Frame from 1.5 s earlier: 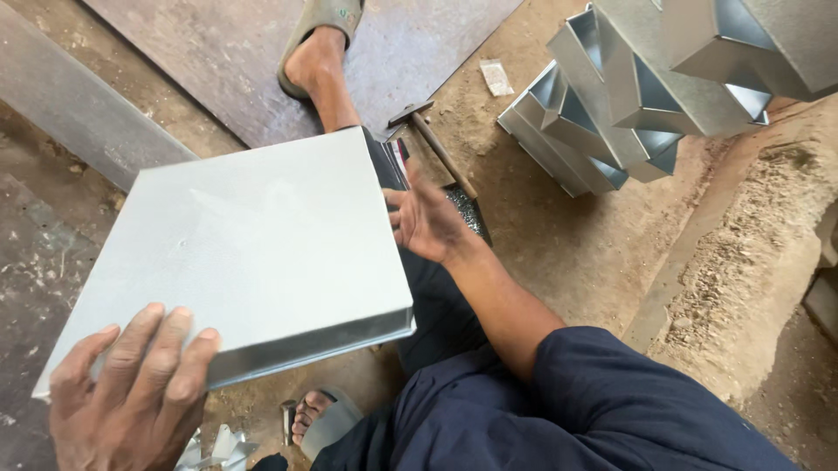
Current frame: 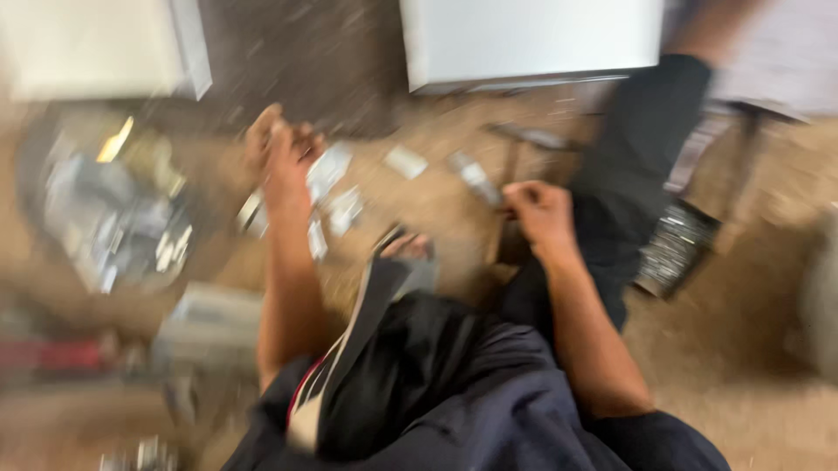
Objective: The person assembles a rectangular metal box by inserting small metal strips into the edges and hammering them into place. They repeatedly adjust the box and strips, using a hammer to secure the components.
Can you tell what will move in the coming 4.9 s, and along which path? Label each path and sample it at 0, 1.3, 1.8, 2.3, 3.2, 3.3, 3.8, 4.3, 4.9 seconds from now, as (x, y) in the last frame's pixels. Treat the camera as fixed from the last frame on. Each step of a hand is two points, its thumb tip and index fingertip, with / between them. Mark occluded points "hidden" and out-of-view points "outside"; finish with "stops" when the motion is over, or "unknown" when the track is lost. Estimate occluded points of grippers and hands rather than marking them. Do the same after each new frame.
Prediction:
galvanized sheet-metal box: (530, 42) (530, 42) (540, 57) (513, 57) (494, 56) (493, 61) (492, 58) (495, 60) (471, 55)
small bent metal strip: hidden (472, 202) (501, 175) (511, 128) (490, 109) (493, 104) (499, 100) (510, 89) (493, 101)
left hand: (282, 129)/(273, 113) (462, 202)/(463, 197) (440, 9)/(432, 14) (427, 33)/(425, 38) (428, 36)/(420, 37) (426, 40)/(418, 35) (429, 42)/(418, 34) (432, 39)/(423, 46) (418, 37)/(414, 31)
right hand: (509, 190)/(506, 194) (471, 209)/(468, 198) (492, 172)/(492, 169) (515, 133)/(532, 121) (483, 116)/(498, 105) (486, 111)/(501, 98) (488, 103)/(505, 90) (490, 91)/(501, 83) (484, 112)/(502, 96)

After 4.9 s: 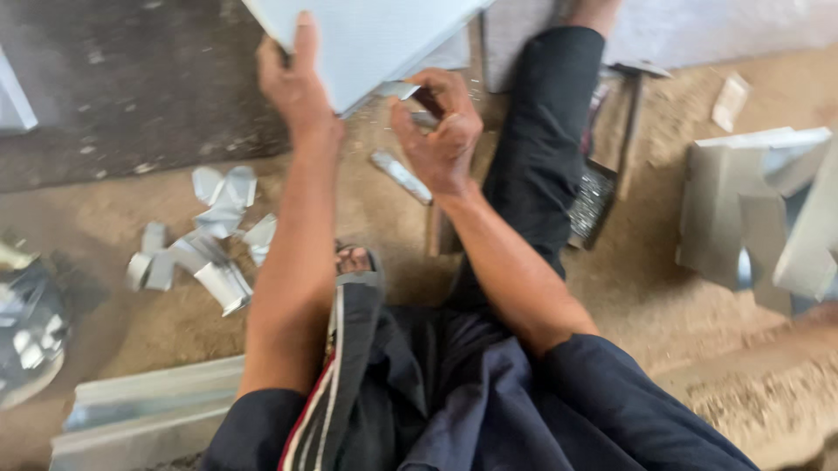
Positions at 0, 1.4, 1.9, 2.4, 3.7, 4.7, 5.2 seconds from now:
galvanized sheet-metal box: (367, 42) (408, 19) (412, 22) (409, 31) (399, 25) (396, 26) (377, 48)
small bent metal strip: (399, 90) (413, 177) stops
slim-headed hammer with dark wooden handle: (631, 118) (448, 117) (420, 121) (430, 133) (442, 120) (417, 113) (641, 115)
left hand: (303, 26)/(294, 19) (338, 11)/outside (338, 15)/(317, 3) (337, 14)/(321, 15) (333, 11)/(316, 10) (330, 11)/(312, 12) (334, 21)/(323, 24)
right hand: (396, 105)/(413, 86) (449, 148)/(443, 175) (423, 153)/(421, 172) (425, 160)/(421, 172) (429, 148)/(433, 166) (422, 135)/(428, 156) (616, 118)/(631, 125)

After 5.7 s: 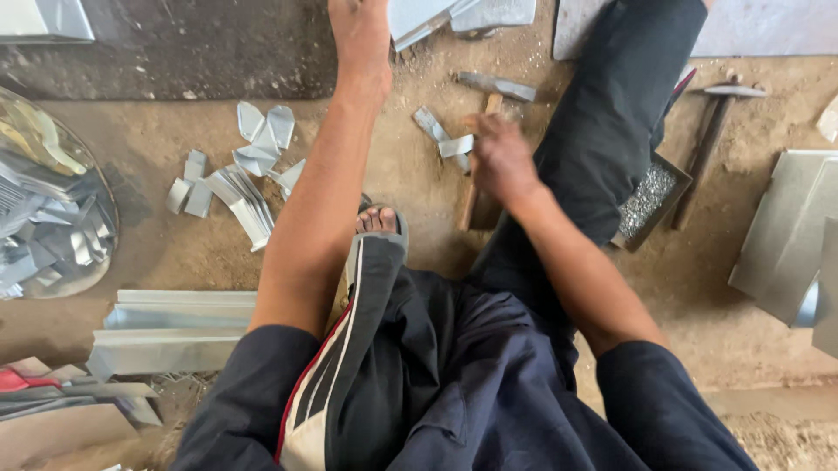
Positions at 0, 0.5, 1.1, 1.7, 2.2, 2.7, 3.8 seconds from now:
galvanized sheet-metal box: outside outside (441, 37) (368, 90) (380, 108) (386, 109) (388, 108)
small bent metal strip: (456, 147) (452, 89) (459, 154) (478, 165) (479, 134) (465, 124) (445, 117)
right hand: (488, 154)/(481, 142) (466, 97)/(456, 97) (465, 146)/(459, 147) (480, 173)/(483, 156) (482, 145)/(491, 123) (468, 135)/(474, 113) (448, 131)/(444, 113)

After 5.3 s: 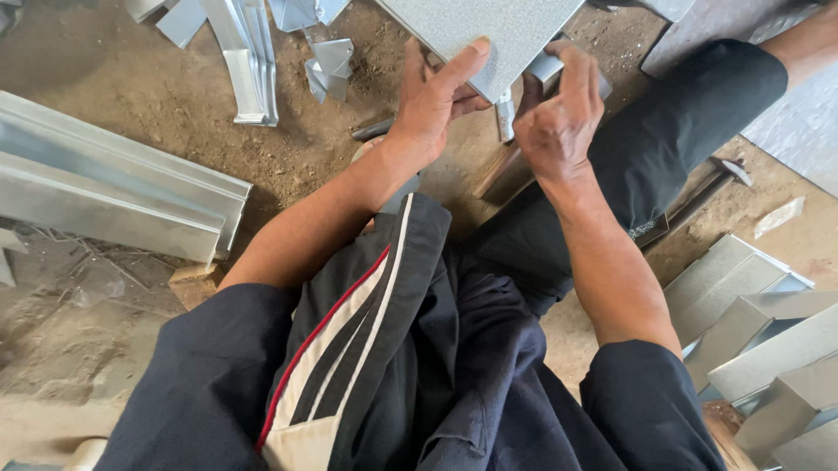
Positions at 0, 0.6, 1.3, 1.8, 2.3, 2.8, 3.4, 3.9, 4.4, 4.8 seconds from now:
galvanized sheet-metal box: (487, 33) (482, 28) (476, 16) (479, 12) (479, 13) (481, 12) (490, 6) outside outside outside
small bent metal strip: (543, 67) (540, 59) (526, 58) (532, 50) (526, 58) (520, 58) (513, 78) outside outside outside
left hand: (481, 51)/(456, 35) (476, 40)/(458, 28) (466, 35)/(451, 26) (467, 32)/(454, 23) (462, 29)/(447, 20) (456, 19)/(451, 22) outside outside outside outside
right hand: (533, 72)/(544, 64) (528, 75)/(534, 56) (544, 52)/(546, 78) (527, 60)/(518, 43) (511, 80)/(525, 23) (507, 60)/(522, 33) (505, 101)/(525, 104) (579, 28)/(585, 52) (561, 95)/(566, 107) (633, 22)/(640, 28)

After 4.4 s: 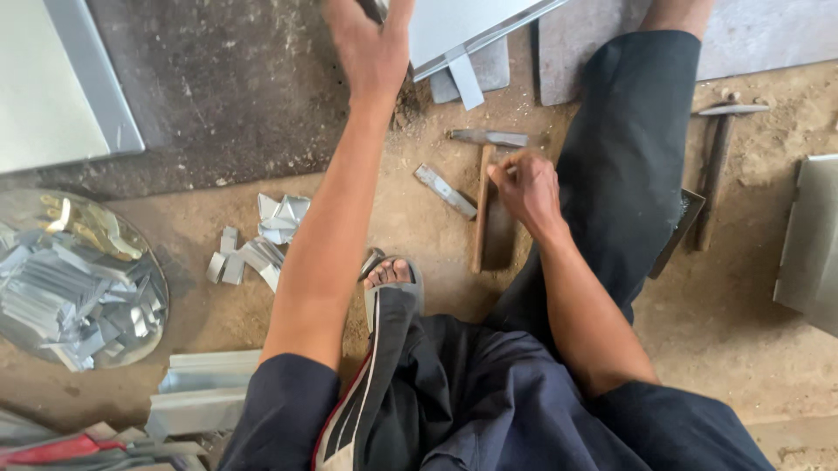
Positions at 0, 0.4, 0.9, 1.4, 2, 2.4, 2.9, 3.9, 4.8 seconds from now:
galvanized sheet-metal box: (465, 26) (458, 25) (468, 25) (461, 43) outside outside outside (445, 64) (507, 17)
small bent metal strip: (465, 80) (466, 78) (467, 62) (476, 85) stops
slim-headed hammer with dark wooden handle: (716, 167) (716, 167) (716, 167) (722, 155) (720, 140) (594, 169) (525, 206) (518, 211) (519, 119)
left hand: outside (443, 37)/outside (465, 42)/outside (457, 60)/(469, 19) (460, 76)/(470, 59) (443, 75)/(473, 50) (463, 64)/(480, 45) (447, 83)/(465, 67) (471, 90)/(466, 73)
right hand: (488, 163)/(504, 165) (483, 98)/(494, 95) (465, 76)/(478, 87) (693, 170)/(702, 170) (713, 154)/(718, 175) (585, 203)/(573, 221) (533, 187)/(579, 138) (716, 69)/(784, 56) (519, 150)/(511, 177)

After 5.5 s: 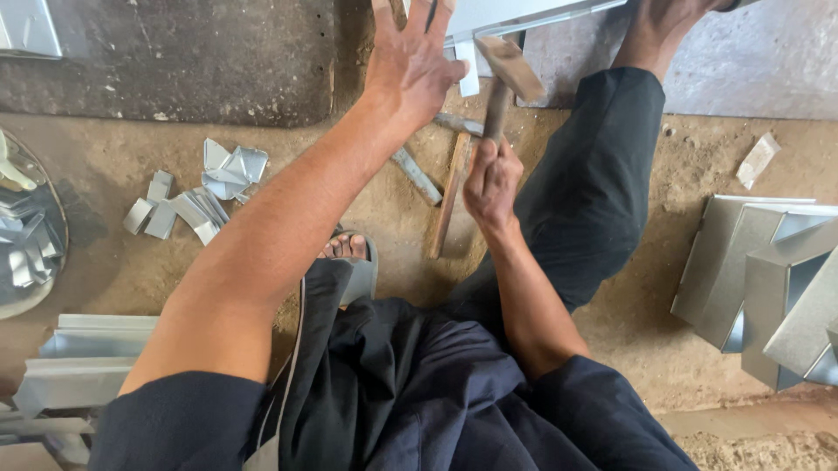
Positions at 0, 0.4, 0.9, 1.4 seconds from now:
galvanized sheet-metal box: (504, 16) (507, 14) (492, 19) outside
slim-headed hammer with dark wooden handle: (498, 115) (490, 102) (500, 104) (521, 140)
left hand: (439, 77)/(455, 72) (436, 82)/(451, 78) (448, 76)/(455, 74) (450, 64)/(480, 27)
right hand: (490, 137)/(481, 158) (484, 134)/(481, 162) (492, 129)/(485, 154) (517, 158)/(522, 164)

